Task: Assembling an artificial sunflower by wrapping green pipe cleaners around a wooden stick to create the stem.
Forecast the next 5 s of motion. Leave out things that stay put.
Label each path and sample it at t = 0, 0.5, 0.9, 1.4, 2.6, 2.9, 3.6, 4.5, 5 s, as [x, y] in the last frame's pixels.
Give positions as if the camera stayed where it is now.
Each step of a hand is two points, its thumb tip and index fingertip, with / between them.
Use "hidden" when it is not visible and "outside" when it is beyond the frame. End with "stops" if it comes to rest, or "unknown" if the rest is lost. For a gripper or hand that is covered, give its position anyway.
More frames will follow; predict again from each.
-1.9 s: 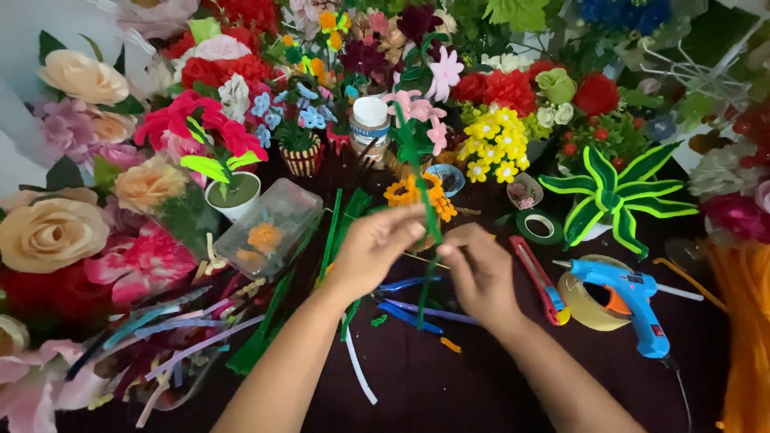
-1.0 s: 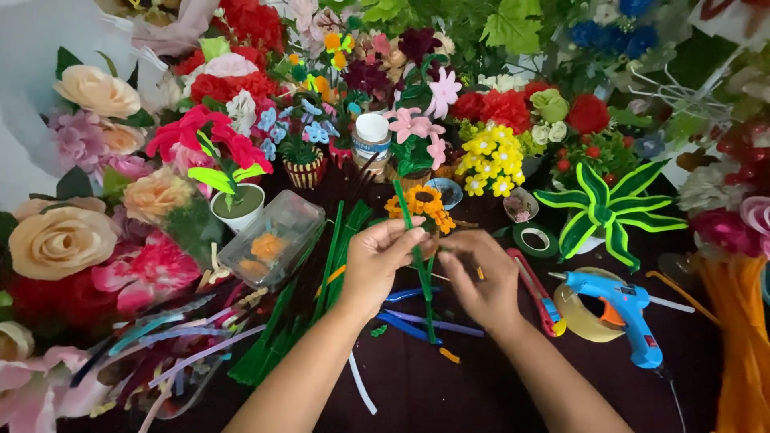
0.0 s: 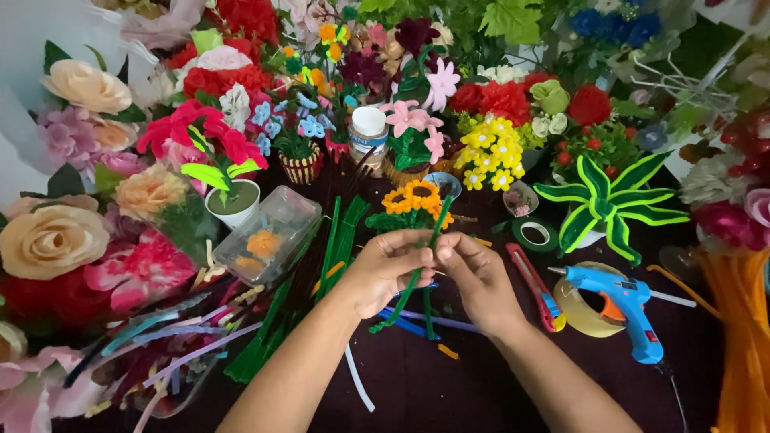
left hand: [434, 255]/[437, 235] [432, 257]/[438, 236] [432, 254]/[434, 230] [435, 252]/[436, 231] [429, 249]/[423, 223] [432, 253]/[428, 230] [428, 245]/[425, 224] [428, 246]/[423, 227] [421, 241]/[421, 226]
right hand: [434, 246]/[425, 257] [432, 255]/[429, 249] [435, 251]/[434, 252] [460, 245]/[455, 252] [435, 244]/[425, 256] [437, 251]/[438, 262] [423, 250]/[428, 247] [445, 239]/[440, 250] [424, 262]/[408, 258]

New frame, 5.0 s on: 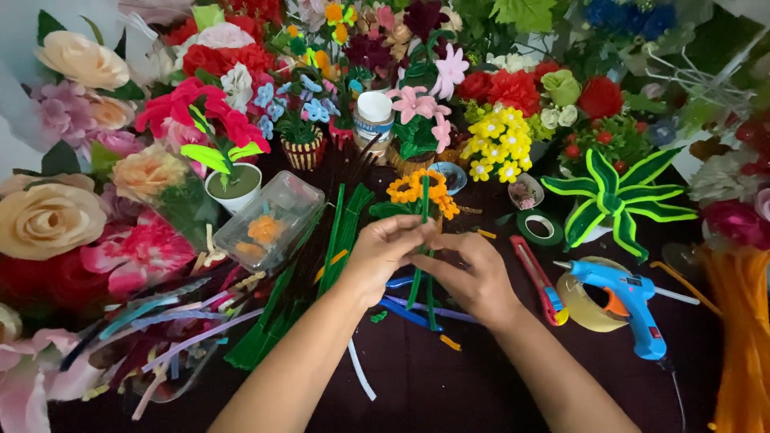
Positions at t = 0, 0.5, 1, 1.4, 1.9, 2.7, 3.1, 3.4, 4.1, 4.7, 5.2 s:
green pipe cleaner: [422, 241] [427, 224] [425, 230] [417, 230] [415, 227] [374, 238] [392, 252] [384, 252] [395, 250] stops
green pipe cleaner: [431, 296] [431, 296] [431, 296] [431, 296] [431, 296] [466, 289] [427, 247] [414, 243] [421, 229] [425, 227] [418, 227]
left hand: [428, 231]/[428, 217] [424, 223]/[432, 203] [431, 222]/[436, 211] [416, 215]/[419, 202] [416, 214]/[418, 203] [382, 202]/[396, 188] [429, 216]/[428, 201] [408, 208]/[407, 194] [427, 221]/[421, 200] [429, 221]/[430, 207] [418, 217]/[415, 201]
right hand: [431, 252]/[415, 249] [423, 245]/[426, 245] [420, 249]/[425, 250] [427, 237]/[421, 248] [425, 247]/[424, 250] [464, 291]/[468, 288] [425, 264]/[438, 258] [432, 243]/[429, 232] [421, 259]/[418, 251] [424, 251]/[424, 247] [421, 245]/[415, 253]

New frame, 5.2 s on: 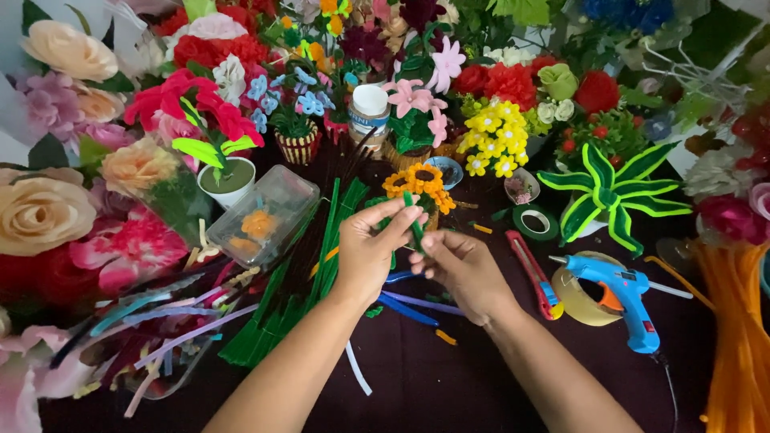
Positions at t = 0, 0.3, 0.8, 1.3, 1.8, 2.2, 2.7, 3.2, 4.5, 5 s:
green pipe cleaner: [391, 247] [392, 251] [388, 244] [407, 218] [409, 216] [406, 219] [289, 164] [269, 181] [348, 205] [350, 205]
green pipe cleaner: [415, 223] [414, 223] [415, 220] [415, 223] [413, 222] [410, 224] [292, 168] [272, 185] [347, 205] [350, 205]
long green pipe cleaner: hidden hidden hidden hidden hidden hidden [335, 261] [343, 263] [381, 213] [379, 205]
left hand: [416, 212]/[412, 196] [414, 210]/[411, 194] [419, 215]/[414, 196] [407, 218]/[417, 176] [418, 221]/[424, 184] [416, 213]/[429, 195] [279, 157]/[284, 145] [269, 158]/[274, 154] [375, 189]/[387, 186] [372, 188]/[387, 176]
right hand: [418, 240]/[412, 248] [421, 240]/[410, 254] [416, 241]/[412, 244] [414, 247]/[414, 244] [417, 244]/[414, 246] [412, 247]/[414, 237] [353, 277]/[343, 263] [351, 256]/[354, 236] [382, 244]/[378, 253] [379, 243]/[377, 262]

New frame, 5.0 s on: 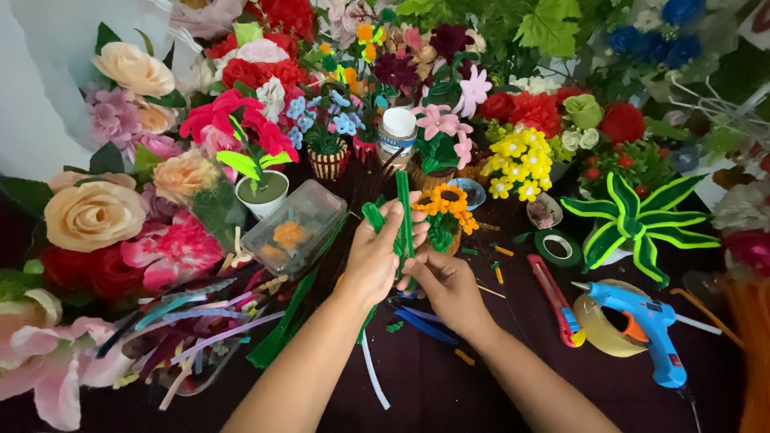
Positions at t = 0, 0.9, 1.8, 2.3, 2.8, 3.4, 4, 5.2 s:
green pipe cleaner: [378, 221] [362, 221] [359, 221] [374, 221] [365, 210] [350, 195] [353, 197] [367, 207]
green pipe cleaner: [378, 221] [362, 221] [359, 221] [374, 221] [365, 210] [350, 195] [353, 197] [367, 207]
long green pipe cleaner: [405, 223] [389, 225] [386, 215] [409, 216] [435, 213] [427, 218] [422, 227] [423, 229]
left hand: [400, 206]/[414, 195] [380, 200]/[390, 197] [380, 202]/[390, 196] [413, 206]/[417, 195] [368, 199]/[379, 198] [361, 188]/[367, 176] [364, 187]/[367, 176] [374, 191]/[390, 183]
right hand: [403, 259]/[400, 277] [398, 262]/[400, 268] [399, 265]/[399, 253] [420, 257]/[419, 255] [433, 247]/[439, 244] [447, 247]/[450, 241] [442, 250]/[446, 247] [434, 253]/[440, 248]

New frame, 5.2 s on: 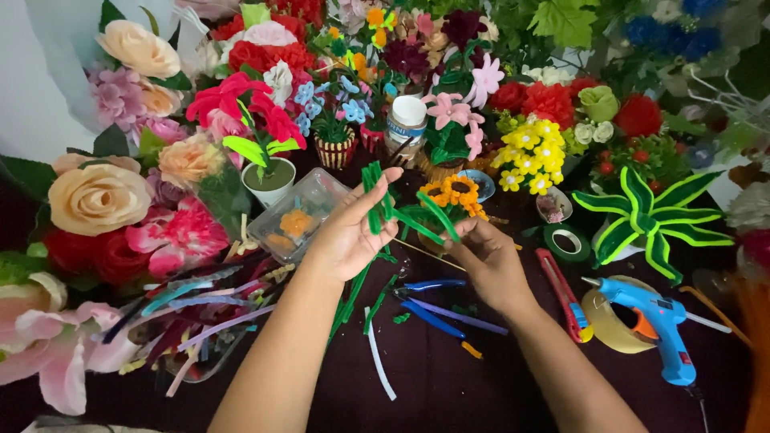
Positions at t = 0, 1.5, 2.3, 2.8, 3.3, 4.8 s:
green pipe cleaner: [377, 197] [418, 232] [395, 212] [379, 196] [400, 211] [488, 203]
long green pipe cleaner: [432, 221] [521, 224] [534, 216] [437, 242] [434, 231] [501, 191]
left hand: [385, 181]/[401, 173] [425, 201]/[435, 224] [394, 188]/[398, 199] [374, 175]/[383, 177] [397, 188]/[405, 188] [435, 209]/[455, 199]
right hand: [443, 246]/[449, 241] [509, 227]/[522, 224] [526, 208]/[544, 209] [428, 266]/[438, 254] [434, 260]/[441, 248] [493, 191]/[492, 185]

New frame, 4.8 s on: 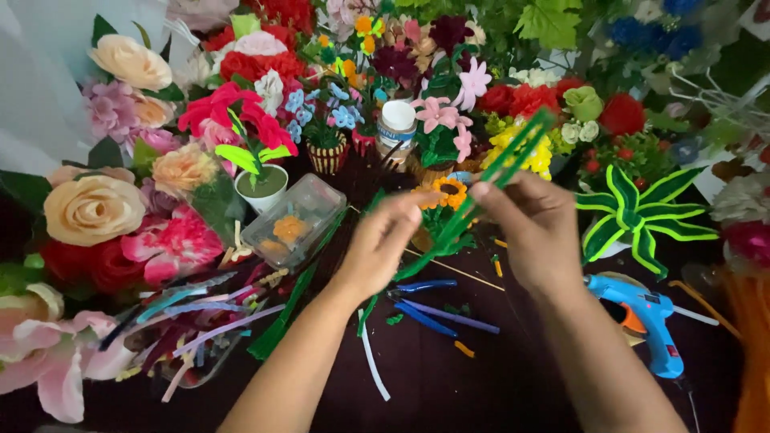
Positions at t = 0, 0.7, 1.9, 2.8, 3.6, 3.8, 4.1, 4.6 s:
green pipe cleaner: [472, 202] [503, 191] [467, 199] [393, 178] [389, 181] [392, 182] [421, 200] [482, 192]
long green pipe cleaner: [484, 190] [505, 190] [470, 197] [393, 178] [389, 181] [392, 182] [421, 200] [482, 192]
left hand: [421, 209]/[440, 199] [454, 234]/[453, 257] [444, 229]/[450, 227] [416, 211]/[414, 206] [400, 199]/[404, 201] [413, 199]/[426, 192] [435, 222]/[442, 221] [448, 240]/[456, 243]
right hand: [475, 191]/[474, 184] [498, 186]/[498, 182] [453, 209]/[450, 198] [436, 238]/[437, 241] [422, 236]/[415, 234] [427, 229]/[419, 230] [447, 212]/[439, 201] [457, 213]/[459, 217]

